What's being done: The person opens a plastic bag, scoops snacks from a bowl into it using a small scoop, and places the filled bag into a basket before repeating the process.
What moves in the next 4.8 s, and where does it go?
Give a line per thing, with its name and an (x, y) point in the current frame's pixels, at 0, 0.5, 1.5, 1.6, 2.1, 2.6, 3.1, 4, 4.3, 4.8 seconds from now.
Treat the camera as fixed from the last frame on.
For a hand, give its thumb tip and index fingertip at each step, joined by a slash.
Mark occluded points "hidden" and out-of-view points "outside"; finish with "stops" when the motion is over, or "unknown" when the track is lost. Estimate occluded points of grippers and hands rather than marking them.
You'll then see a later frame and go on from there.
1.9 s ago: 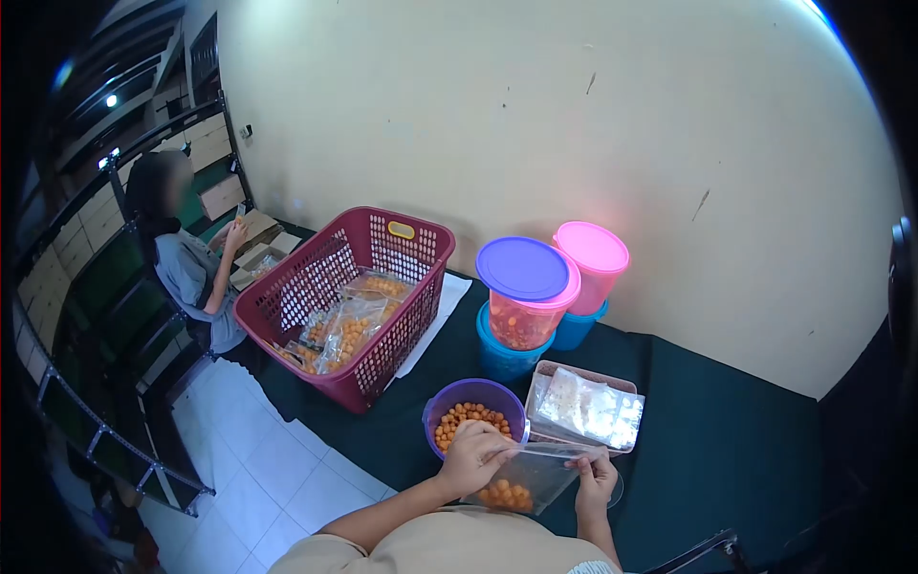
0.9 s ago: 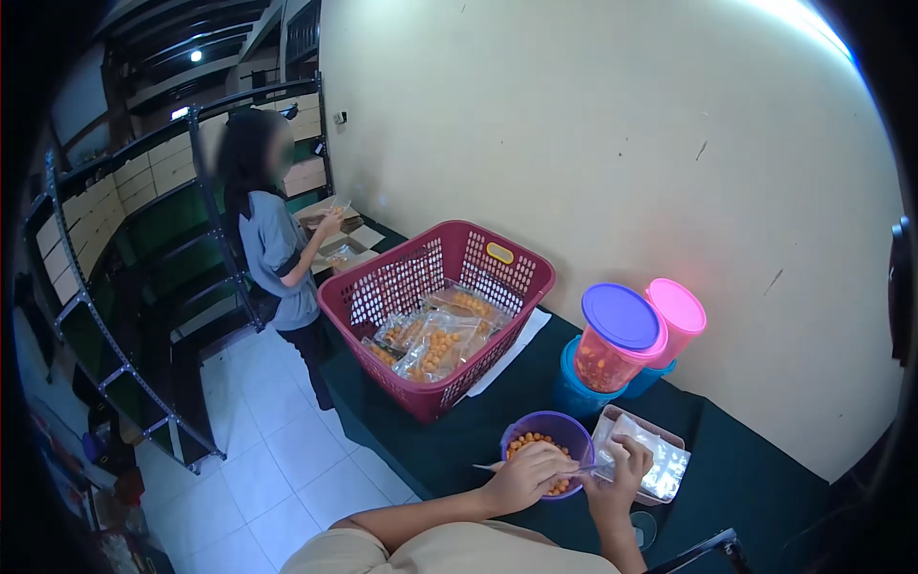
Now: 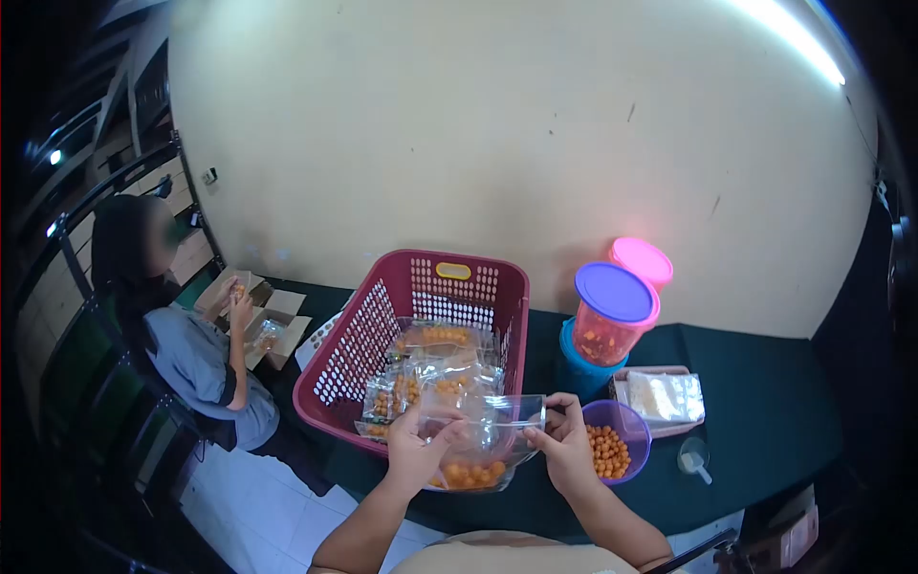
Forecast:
clear zip bag of orange snack balls: (482, 442) (493, 428) (424, 356) (431, 353) (443, 360) (435, 369) (426, 375) (435, 370) (432, 358) (430, 359)
left hand: (454, 420)/(452, 413) (394, 380)/(395, 372) (389, 327)/(419, 343) (388, 332)/(412, 340) (394, 342)/(404, 352) (407, 359)/(404, 347) (413, 361)/(397, 325) (408, 346)/(402, 334) (413, 359)/(397, 336) (411, 360)/(391, 331)
right hand: (527, 431)/(546, 403) (542, 393)/(569, 367) (441, 365)/(449, 352) (448, 359)/(453, 352) (465, 362)/(464, 355) (451, 377)/(459, 366) (444, 381)/(451, 365) (455, 367)/(468, 364) (446, 376)/(465, 359) (449, 377)/(459, 368)

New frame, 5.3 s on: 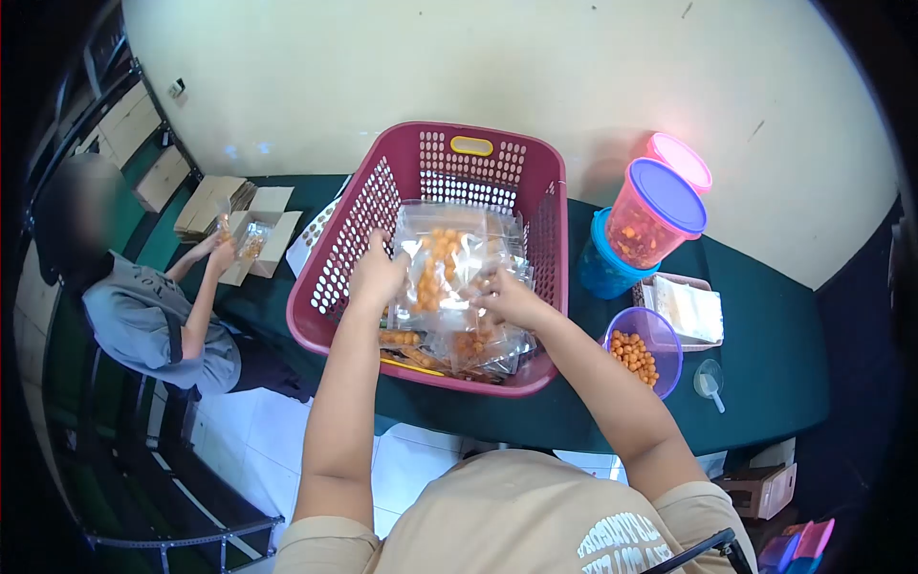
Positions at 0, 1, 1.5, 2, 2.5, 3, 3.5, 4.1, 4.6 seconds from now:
clear zip bag of orange snack balls: (440, 265) (488, 304) stops
clear plastic zip bag: hidden hidden hidden hidden (687, 309) (715, 306) (741, 278) (678, 302) (702, 363)
left hand: (411, 258)/(389, 240) (447, 270)/(446, 253) (672, 411)/(670, 387) (670, 419)/(661, 400) (688, 407)/(678, 387) (702, 384)/(690, 378) (678, 398)/(666, 389) (681, 410)/(665, 402) (696, 394)/(693, 378)
right hand: (472, 298)/(483, 277) (649, 394)/(650, 392) (690, 350)/(692, 343) (674, 331)/(671, 324) (695, 323)/(697, 323) (718, 318)/(719, 317) (726, 307)/(729, 303) (681, 318)/(679, 317) (705, 419)/(709, 408)

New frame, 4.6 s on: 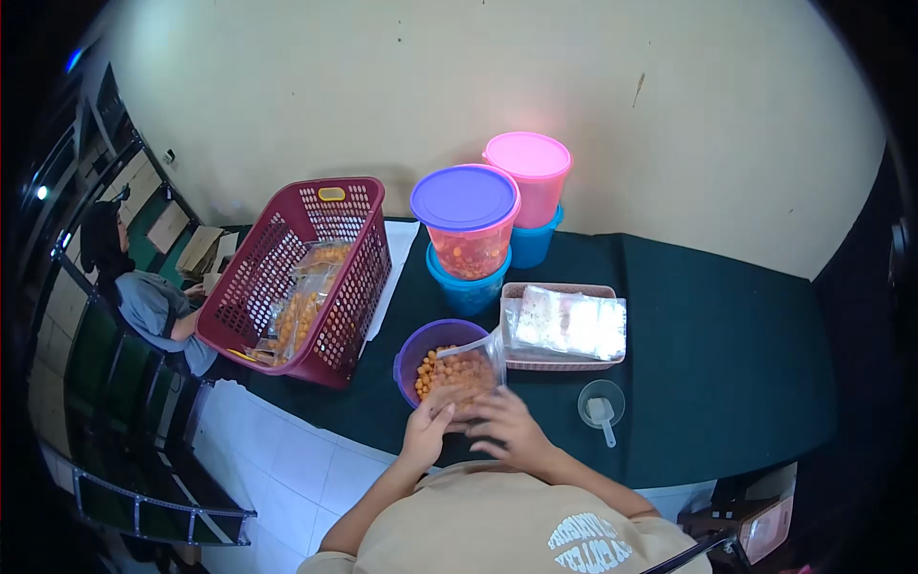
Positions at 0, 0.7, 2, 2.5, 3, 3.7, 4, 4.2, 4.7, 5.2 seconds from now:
clear plastic zip bag: (468, 373) (469, 426) (330, 392) (343, 382) (332, 371) (353, 365) (363, 360) (370, 348) (351, 356) (359, 352)
left hand: (452, 408)/(459, 390) (475, 453)/(468, 448) (329, 402)/(336, 411) (334, 395)/(339, 407) (324, 379)/(330, 393) (346, 393)/(340, 385) (354, 385)/(349, 368) (350, 380)/(346, 362) (365, 416)/(359, 342) (369, 423)/(362, 352)
right hand: (481, 443)/(480, 430) (482, 443)/(482, 444) (320, 412)/(340, 411) (326, 405)/(343, 405) (313, 392)/(332, 392) (348, 397)/(353, 393) (363, 388)/(369, 384) (388, 371)/(394, 363) (372, 382)/(371, 365) (375, 382)/(377, 369)

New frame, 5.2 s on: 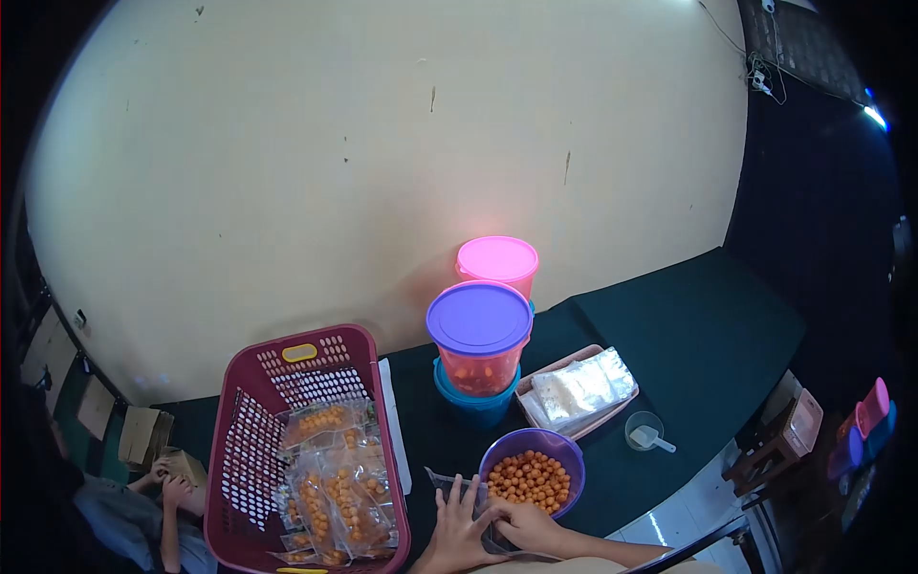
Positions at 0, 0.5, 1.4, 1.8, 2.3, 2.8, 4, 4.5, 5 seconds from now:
clear plastic zip bag: (466, 505) (481, 528) (572, 521) (592, 514) (582, 518) (556, 512) (555, 521) (538, 516) (558, 507)
left hand: (516, 558)/(499, 500) (512, 568)/(488, 525) (610, 556)/(622, 508) (620, 533)/(614, 492) (622, 547)/(603, 492) (598, 554)/(583, 490) (580, 547)/(559, 500) (562, 535)/(534, 498) (587, 525)/(564, 483)
right hand: (495, 522)/(486, 511) (512, 533)/(498, 521) (581, 506)/(576, 502) (603, 508)/(598, 491) (582, 505)/(577, 508) (563, 494)/(552, 497) (559, 497)/(558, 496) (659, 440)/(671, 428) (665, 443)/(666, 451)

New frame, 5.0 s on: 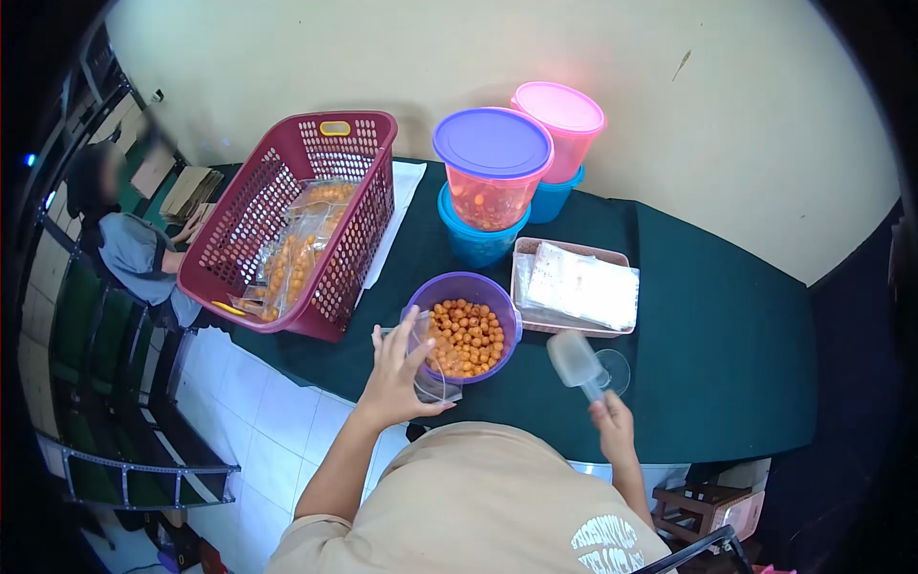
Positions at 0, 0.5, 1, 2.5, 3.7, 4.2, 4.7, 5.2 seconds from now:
clear plastic zip bag: (427, 363) (412, 374) (382, 356) (368, 328) (366, 330) (364, 335) (365, 329) hidden
small translucent plastic scoop: (579, 367) (497, 367) (404, 361) (452, 344) (436, 337) (419, 333) (475, 322) (470, 305)
left hand: (451, 408)/(438, 339) (472, 423)/(497, 378) (430, 403)/(446, 377) (381, 365)/(379, 309) (385, 367)/(378, 309) (383, 370)/(375, 312) (383, 367)/(370, 310) unknown
right hand: (598, 400)/(595, 410) (485, 399)/(485, 387) (440, 386)/(440, 367) (484, 335)/(490, 354) (466, 324)/(476, 344) (445, 326)/(455, 339) (488, 321)/(497, 324) (482, 318)/(484, 317)

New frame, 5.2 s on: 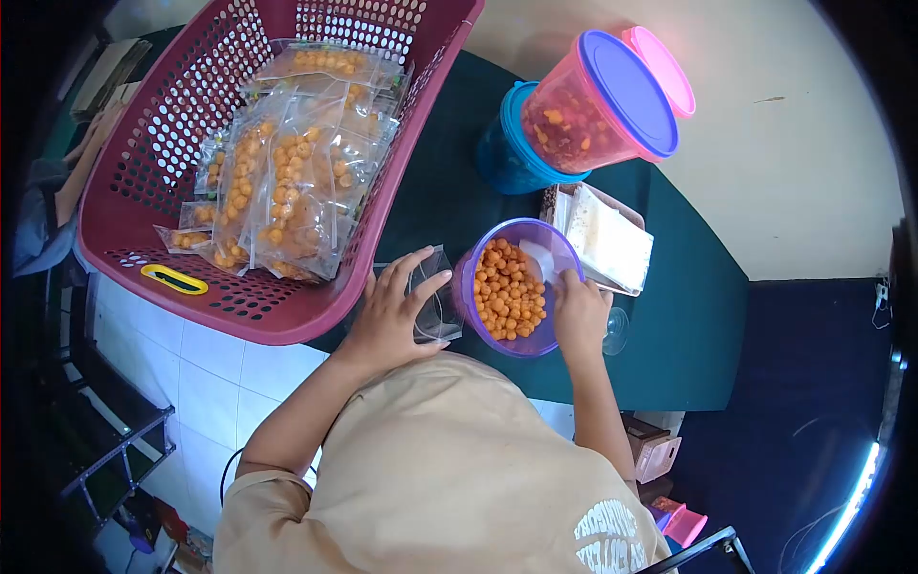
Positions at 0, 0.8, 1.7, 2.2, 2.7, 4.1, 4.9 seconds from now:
small translucent plastic scoop: (542, 264) (501, 296) (510, 301) (530, 297) (511, 309) (501, 312) (492, 310)
right hand: (559, 286)/(559, 284) (519, 319)/(516, 310) (537, 303)/(529, 317) (561, 299)/(556, 322) (542, 309)/(551, 332) (532, 311)/(540, 331) (523, 311)/(537, 328)

